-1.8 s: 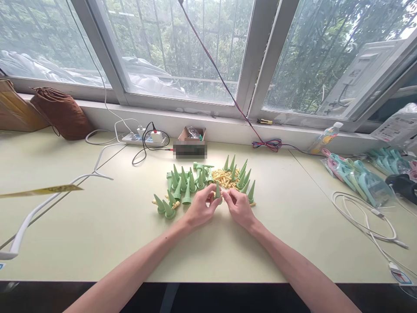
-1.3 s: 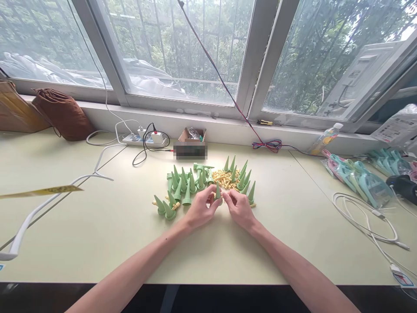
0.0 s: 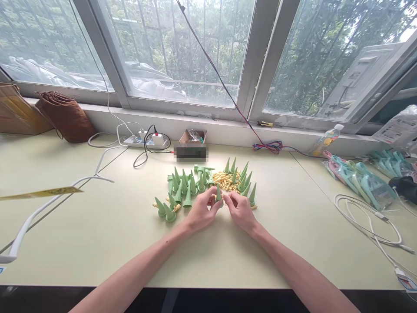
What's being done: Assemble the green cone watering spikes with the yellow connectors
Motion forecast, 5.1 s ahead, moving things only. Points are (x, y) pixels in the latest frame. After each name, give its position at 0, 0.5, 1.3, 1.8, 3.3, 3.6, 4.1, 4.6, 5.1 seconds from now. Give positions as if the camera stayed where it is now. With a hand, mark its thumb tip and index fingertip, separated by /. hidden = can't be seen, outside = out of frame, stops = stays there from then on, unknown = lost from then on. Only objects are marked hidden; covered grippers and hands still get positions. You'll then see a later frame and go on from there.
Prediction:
left hand: (223, 201)/(223, 199) (223, 201)/(222, 200) (222, 201)/(222, 200) (222, 192)/(223, 190) (222, 201)/(224, 192) (222, 193)/(219, 185) (221, 196)/(221, 189) (220, 199)/(223, 190) (222, 193)/(220, 186)

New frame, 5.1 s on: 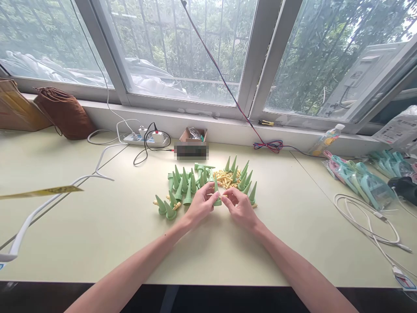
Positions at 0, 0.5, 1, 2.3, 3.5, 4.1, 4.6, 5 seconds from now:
left hand: (222, 191)/(220, 184) (223, 195)/(222, 188) (223, 204)/(226, 195) (222, 196)/(222, 189) (223, 193)/(222, 188) (223, 199)/(223, 190) unknown
right hand: (223, 198)/(224, 199) (224, 196)/(227, 203) (227, 193)/(232, 206) (224, 197)/(228, 207) (223, 197)/(227, 204) (224, 195)/(231, 209) (227, 193)/(233, 212) (226, 189)/(231, 205)

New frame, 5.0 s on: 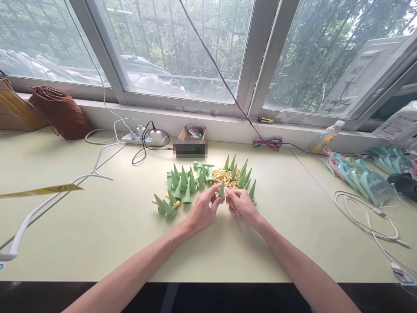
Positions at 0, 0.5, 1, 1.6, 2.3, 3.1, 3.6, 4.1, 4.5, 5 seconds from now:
left hand: (221, 198)/(225, 186) (222, 194)/(225, 191) (222, 195)/(228, 192) (224, 197)/(226, 200) (224, 197)/(227, 197) (223, 201)/(228, 193) (223, 198)/(227, 189) (226, 200)/(230, 195) (226, 201)/(230, 196) (224, 194)/(228, 204)
right hand: (225, 187)/(230, 203) (224, 191)/(228, 201) (224, 193)/(230, 204) (222, 200)/(233, 208) (224, 192)/(229, 203) (226, 191)/(231, 204) (226, 191)/(232, 202) (226, 196)/(232, 206) (226, 198)/(235, 206) (221, 203)/(230, 207)

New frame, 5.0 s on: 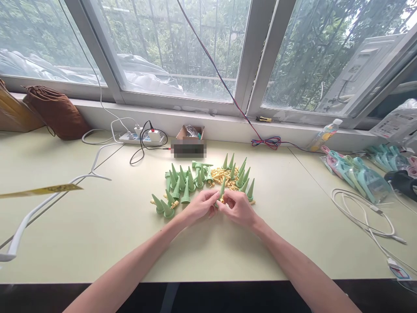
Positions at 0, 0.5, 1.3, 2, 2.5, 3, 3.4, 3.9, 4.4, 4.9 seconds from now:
green cone watering spike: (222, 190) (222, 191) (215, 185) (209, 184) (212, 194) (213, 205) (211, 199) stops
yellow valve connector: (222, 201) (221, 202) (219, 191) (214, 191) (218, 205) stops
left hand: (222, 193)/(226, 203) (224, 196)/(224, 208) (218, 189)/(216, 189) (212, 187)/(209, 181) (215, 196)/(214, 189) (216, 192)/(215, 193) (222, 200)/(213, 212) (228, 214)/(223, 225) (234, 225)/(226, 232) (231, 219)/(225, 226)
right hand: (220, 203)/(229, 206) (219, 204)/(229, 208) (225, 190)/(226, 194) (220, 198)/(211, 195) (225, 194)/(217, 188) (224, 191)/(222, 195) (227, 190)/(231, 200) (229, 189)/(229, 198) (221, 198)/(217, 195) (223, 197)/(221, 200)

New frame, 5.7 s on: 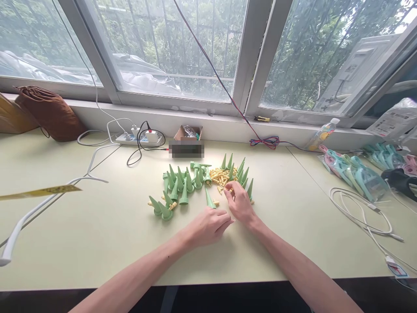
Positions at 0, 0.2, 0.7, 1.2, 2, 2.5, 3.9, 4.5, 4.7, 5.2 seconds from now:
yellow valve connector: (217, 203) (217, 203) hidden hidden hidden (219, 201) (218, 193) stops
left hand: (231, 220)/(222, 230) (230, 219)/(222, 228) (221, 204)/(227, 201) (214, 196)/(217, 195) (216, 199)/(214, 200) (220, 203)/(219, 197) (218, 195)/(219, 187) stops

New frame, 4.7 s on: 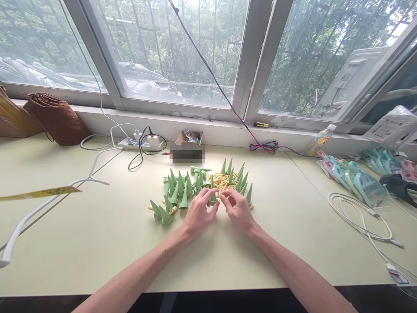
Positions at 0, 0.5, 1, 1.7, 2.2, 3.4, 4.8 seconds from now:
right hand: (222, 197)/(220, 198) (222, 196)/(220, 199) (222, 196)/(221, 202) (220, 196)/(226, 209) (222, 195)/(223, 201) stops

